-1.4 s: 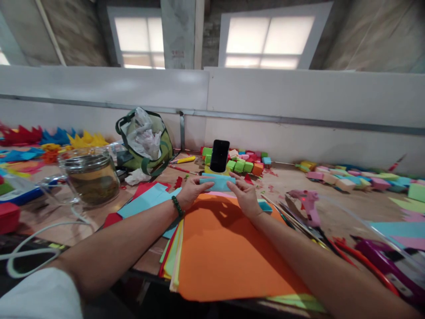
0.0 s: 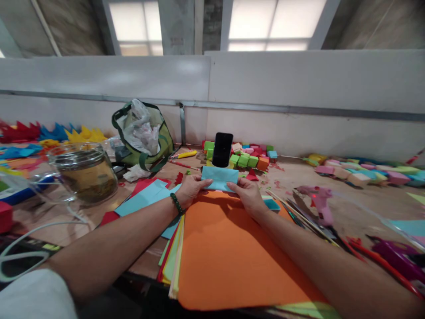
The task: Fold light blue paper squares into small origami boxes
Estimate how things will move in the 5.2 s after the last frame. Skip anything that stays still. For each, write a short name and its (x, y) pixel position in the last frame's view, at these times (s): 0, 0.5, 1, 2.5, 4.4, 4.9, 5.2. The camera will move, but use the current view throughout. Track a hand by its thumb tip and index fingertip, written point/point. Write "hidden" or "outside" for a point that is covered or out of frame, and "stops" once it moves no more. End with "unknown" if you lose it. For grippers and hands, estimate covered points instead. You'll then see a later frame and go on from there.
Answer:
light blue folded paper square: (220, 179) (220, 180) (219, 180) (221, 177) (229, 196) (225, 196) (224, 204)
right hand: (227, 183)/(227, 183) (227, 183)/(227, 186) (229, 180)/(230, 188) (227, 183)/(227, 182) (237, 202)/(234, 196) (234, 211)/(226, 204) (232, 208)/(224, 198)

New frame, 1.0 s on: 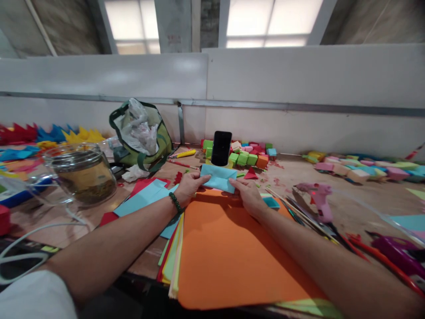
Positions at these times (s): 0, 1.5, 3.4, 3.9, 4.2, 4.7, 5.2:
light blue folded paper square: (218, 178) (219, 176) (228, 194) (224, 194) (223, 203) (228, 207) (233, 221)
right hand: (228, 178)/(229, 187) (225, 182)/(225, 181) (236, 201)/(233, 194) (233, 209)/(225, 203) (230, 206)/(223, 197) (225, 212)/(223, 215) (227, 214)/(228, 223)

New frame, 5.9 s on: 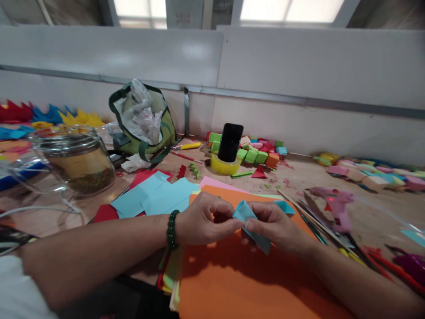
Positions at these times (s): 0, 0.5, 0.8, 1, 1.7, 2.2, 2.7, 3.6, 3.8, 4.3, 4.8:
light blue folded paper square: (252, 226) (255, 228) (255, 227) (253, 226) (252, 228) (255, 230) (254, 223) (244, 189) (244, 189) (242, 191) (233, 219)
left hand: (242, 222)/(224, 231) (244, 227)/(233, 236) (244, 227)/(236, 236) (245, 229)/(230, 235) (241, 220)/(219, 229) (244, 220)/(220, 230) (242, 205)/(227, 218) (231, 184)/(225, 197) (230, 183)/(224, 196) (231, 184)/(224, 197) (242, 215)/(239, 217)
right hand: (245, 223)/(241, 226) (246, 231)/(245, 231) (246, 230)/(247, 231) (244, 230)/(247, 233) (242, 222)/(243, 222) (244, 207)/(246, 214) (238, 206)/(234, 203) (257, 192)/(253, 195) (260, 193)/(257, 196) (253, 196)/(254, 187) (249, 215)/(245, 193)

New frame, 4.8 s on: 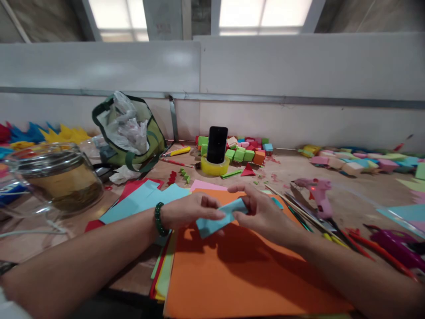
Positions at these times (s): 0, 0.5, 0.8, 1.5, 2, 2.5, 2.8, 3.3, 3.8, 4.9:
light blue folded paper square: (220, 218) (222, 211) (223, 212) (221, 226) (220, 228) (217, 231) (217, 232) (214, 231) (218, 224) (218, 223)
left hand: (227, 213)/(226, 216) (231, 220)/(231, 226) (235, 221)/(233, 227) (233, 215)/(231, 223) (232, 210)/(224, 220) (231, 209)/(223, 219) (230, 207)/(222, 219) (233, 211)/(227, 220) (235, 221)/(231, 228) (212, 223)/(195, 220)
right hand: (235, 212)/(230, 192) (234, 207)/(238, 208) (235, 206)/(241, 212) (236, 214)/(241, 226) (235, 216)/(240, 230) (232, 216)/(238, 229) (230, 215)/(238, 227) (232, 209)/(237, 221) (233, 198)/(238, 212) (228, 214)/(232, 220)

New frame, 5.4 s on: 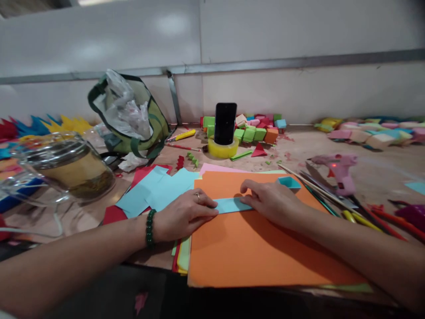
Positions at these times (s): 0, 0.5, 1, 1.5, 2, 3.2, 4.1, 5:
light blue folded paper square: (230, 206) (221, 206) (223, 207) (229, 205) (230, 205) (229, 197) (230, 201) (236, 211)
left hand: (213, 217)/(220, 216) (210, 219)/(218, 219) (210, 220)/(215, 222) (210, 220)/(216, 220) (220, 219)/(217, 206) (214, 215)/(217, 211) (234, 196)/(229, 194) (253, 192)/(242, 195)
right hand: (245, 196)/(244, 195) (218, 197)/(231, 201) (223, 201)/(237, 201) (242, 198)/(257, 202) (251, 191)/(264, 203) (248, 207)/(253, 208) (249, 196)/(248, 186) (246, 183)/(248, 191)

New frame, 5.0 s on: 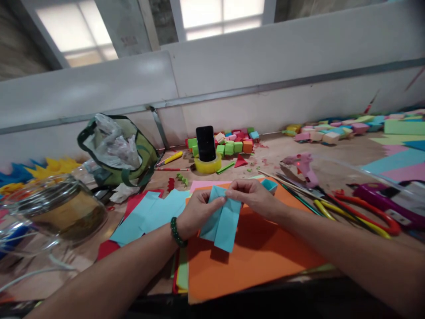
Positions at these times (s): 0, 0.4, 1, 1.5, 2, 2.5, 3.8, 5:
light blue folded paper square: (223, 219) (225, 215) (225, 213) (226, 217) (223, 217) (223, 219) (229, 225) (230, 223)
left hand: (232, 199)/(227, 204) (236, 208)/(229, 202) (236, 208)/(230, 202) (234, 205)/(231, 203) (233, 204)/(228, 204) (234, 210)/(227, 195) (229, 226)/(238, 229) (219, 249)/(240, 246)
right hand: (227, 192)/(231, 200) (228, 190)/(233, 197) (230, 190)/(232, 197) (228, 191)/(232, 199) (228, 194)/(225, 187) (227, 196)/(226, 184) (232, 203)/(230, 189) (241, 208)/(230, 183)

